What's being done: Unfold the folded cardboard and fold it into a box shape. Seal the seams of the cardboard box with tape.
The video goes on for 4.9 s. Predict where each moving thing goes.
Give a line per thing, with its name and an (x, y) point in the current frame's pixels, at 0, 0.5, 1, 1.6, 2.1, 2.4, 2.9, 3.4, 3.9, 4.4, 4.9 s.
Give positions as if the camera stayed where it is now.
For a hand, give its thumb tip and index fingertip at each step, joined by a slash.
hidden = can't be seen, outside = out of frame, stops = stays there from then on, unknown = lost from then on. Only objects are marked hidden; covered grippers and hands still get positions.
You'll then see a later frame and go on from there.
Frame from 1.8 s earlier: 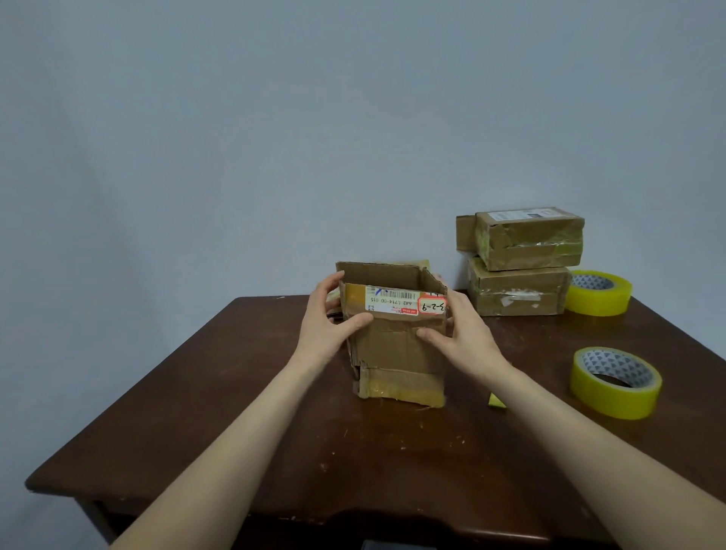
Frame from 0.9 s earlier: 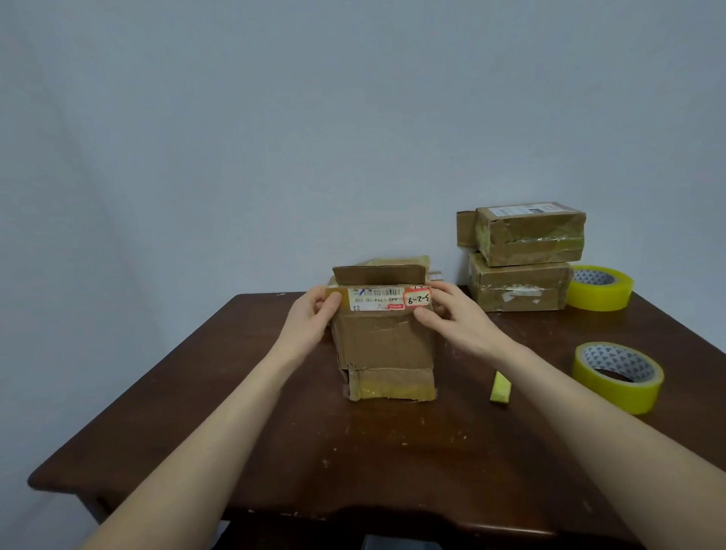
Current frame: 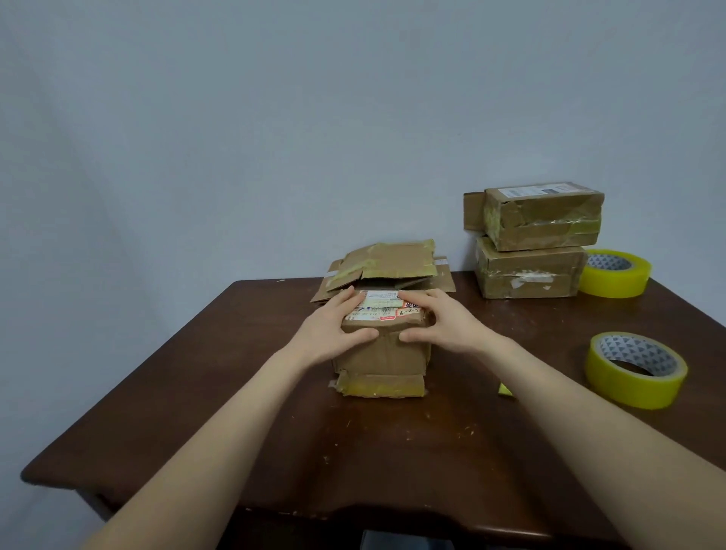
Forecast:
small cardboard box with white and red label: (382, 344) (387, 347) (393, 364) (392, 364) (390, 365) (390, 365) (398, 366) (395, 364) (389, 356) (393, 362) (393, 362)
roll of yellow packing tape: (635, 370) (635, 370) (635, 370) (635, 370) (635, 370) (635, 370) (635, 370) (535, 315) (414, 283) (390, 280) (393, 289)
left hand: (377, 329)/(364, 289) (404, 312)/(394, 267) (396, 343)/(390, 296) (393, 344)/(393, 299) (394, 347)/(391, 296) (400, 353)/(392, 292) (438, 339)/(429, 291) (410, 333)/(410, 307) (362, 258)/(379, 273) (356, 267)/(355, 277) (325, 286)/(327, 295)
right hand: (397, 332)/(396, 291) (405, 312)/(393, 278) (396, 331)/(394, 299) (398, 338)/(393, 303) (400, 338)/(397, 304) (406, 348)/(402, 293) (545, 349)/(555, 322) (543, 303)/(533, 285) (390, 250)/(387, 251) (394, 301)/(402, 264) (367, 275)/(379, 257)

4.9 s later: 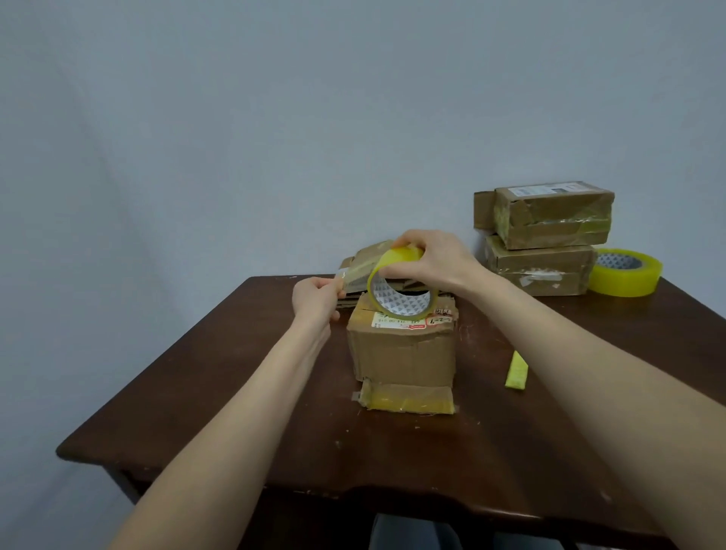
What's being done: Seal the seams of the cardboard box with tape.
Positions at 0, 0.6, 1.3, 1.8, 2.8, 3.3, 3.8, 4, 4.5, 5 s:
small cardboard box with white and red label: (404, 352) (404, 352) (419, 363) (422, 358) (392, 338) (392, 344) (378, 338) (379, 337) (377, 322) (385, 321)
roll of yellow packing tape: (403, 284) (390, 290) (396, 288) (444, 286) (459, 301) (479, 338) (481, 341) (482, 343) (471, 330) (473, 312)
left hand: (338, 280)/(340, 289) (343, 317)/(346, 326) (389, 314)/(387, 304) (394, 317)/(379, 294) (379, 325)/(370, 286) (448, 328)/(447, 289) (426, 334)/(429, 291) (425, 332)/(430, 290) (412, 324)/(420, 283) (493, 363)/(500, 360)
right hand: (378, 269)/(390, 252) (367, 277)/(381, 256) (400, 288)/(409, 271) (431, 268)/(437, 243) (440, 281)/(448, 264) (463, 317)/(466, 305) (468, 335)/(475, 313) (468, 333)/(471, 310) (462, 320)/(473, 295) (463, 295)/(477, 278)

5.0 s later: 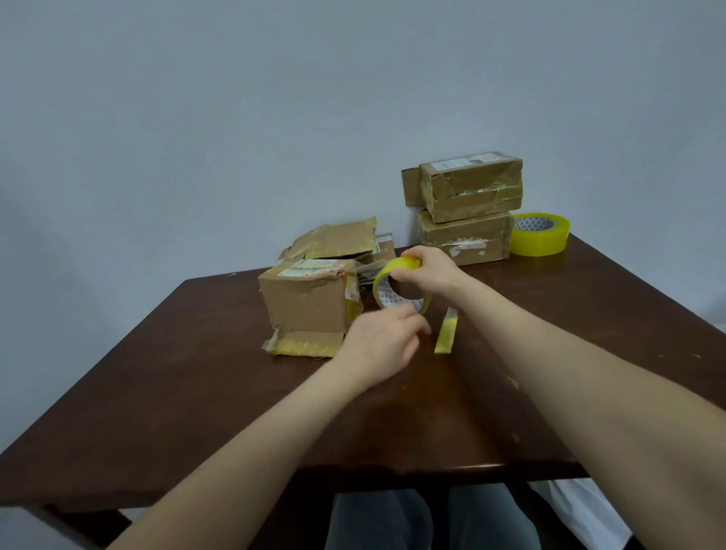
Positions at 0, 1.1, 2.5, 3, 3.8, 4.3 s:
roll of yellow packing tape: (402, 287) (410, 303) (405, 308) (405, 308) (403, 311) (397, 315)
yellow utility knife: (447, 331) (335, 278) (355, 281) (357, 270) (361, 282) (353, 293)
left hand: (415, 333)/(424, 329) (324, 277)/(320, 276) (352, 279)/(343, 284) (353, 270)/(341, 270) (356, 277)/(354, 272) (350, 290)/(346, 281)
right hand: (389, 271)/(403, 253) (394, 270)/(403, 272) (389, 271)/(385, 278) stops

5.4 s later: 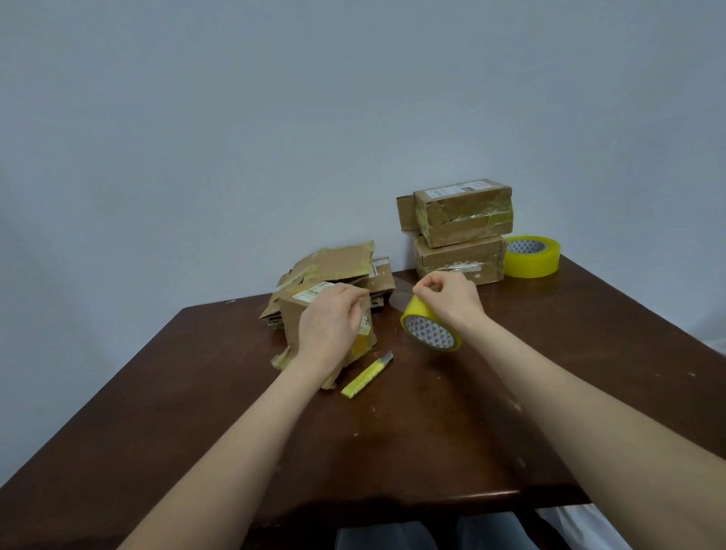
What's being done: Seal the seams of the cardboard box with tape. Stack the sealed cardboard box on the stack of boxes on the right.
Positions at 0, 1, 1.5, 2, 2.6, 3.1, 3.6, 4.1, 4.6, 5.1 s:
small cardboard box with white and red label: (322, 331) (326, 328) (326, 328) (322, 332) (331, 342) (340, 340) (340, 338) (320, 325) (372, 186) (456, 163)
roll of yellow packing tape: (431, 323) (454, 307) (473, 318) (489, 337) stops
left hand: (357, 299)/(367, 288) (432, 276)/(425, 281) (362, 262)/(371, 263) (300, 278)/(306, 285) (325, 303)/(300, 328) (293, 303)/(301, 318) (319, 302)/(320, 292) (280, 287)/(272, 293) (329, 201)/(326, 180) (427, 184)/(431, 161)
right hand: (419, 284)/(415, 291) (441, 282)/(440, 270) (459, 302)/(461, 291) (314, 303)/(338, 281) (324, 303)/(355, 312) (366, 299)/(372, 305) (340, 302)/(343, 301) (335, 286)/(362, 276) (398, 195)/(422, 171) (466, 185)/(489, 151)

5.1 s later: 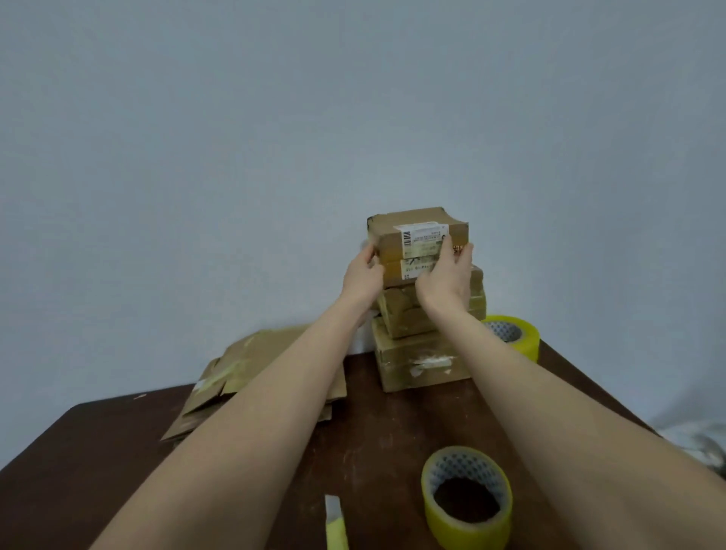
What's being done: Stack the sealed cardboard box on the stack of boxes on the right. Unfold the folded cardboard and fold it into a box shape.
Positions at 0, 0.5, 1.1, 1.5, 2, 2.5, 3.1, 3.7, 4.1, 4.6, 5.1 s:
plain cardboard box with old yellow tape: (263, 355) (263, 355) (263, 362) (255, 349) (189, 371) (220, 503) (203, 531) (186, 536) (187, 547) outside outside
left hand: (383, 271)/(388, 241) (377, 287)/(374, 261) (209, 368)/(197, 354) (201, 367)/(186, 367) (124, 371)/(103, 368) (141, 515)/(128, 509) (171, 540)/(109, 442) (143, 521)/(137, 476) (133, 483)/(95, 420) (154, 502)/(161, 452) (133, 514)/(157, 457)
right hand: (430, 272)/(455, 233) (424, 293)/(444, 258) (302, 348)/(323, 344) (291, 353)/(301, 347) (239, 386)/(259, 366) (294, 495)/(318, 461) (254, 497)/(301, 422) (228, 499)/(244, 451) (224, 467)/(268, 376) (194, 507)/(219, 431) (182, 512)/(218, 440)

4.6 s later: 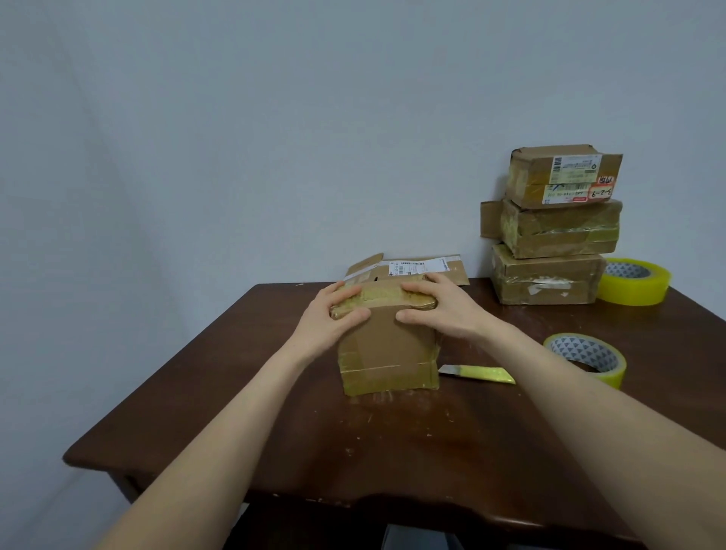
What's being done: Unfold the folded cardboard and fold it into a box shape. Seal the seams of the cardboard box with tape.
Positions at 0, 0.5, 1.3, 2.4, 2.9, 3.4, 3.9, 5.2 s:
roll of yellow packing tape: (584, 361) (584, 361) (584, 361) (584, 361) (572, 365) (561, 359) (486, 263) (399, 270)
left hand: (368, 307)/(364, 286) (361, 306)/(362, 288) (384, 308)/(377, 286) (441, 277)/(443, 244) (512, 339)/(521, 311) (516, 344)/(524, 324) (481, 235)/(481, 240) (317, 289)/(321, 292)
right hand: (394, 314)/(398, 282) (390, 311)/(399, 285) (388, 315)/(395, 293) (443, 332)/(460, 252) (552, 375)/(581, 349) (587, 371)/(566, 358) (496, 233)/(489, 242) (376, 251)/(379, 231)

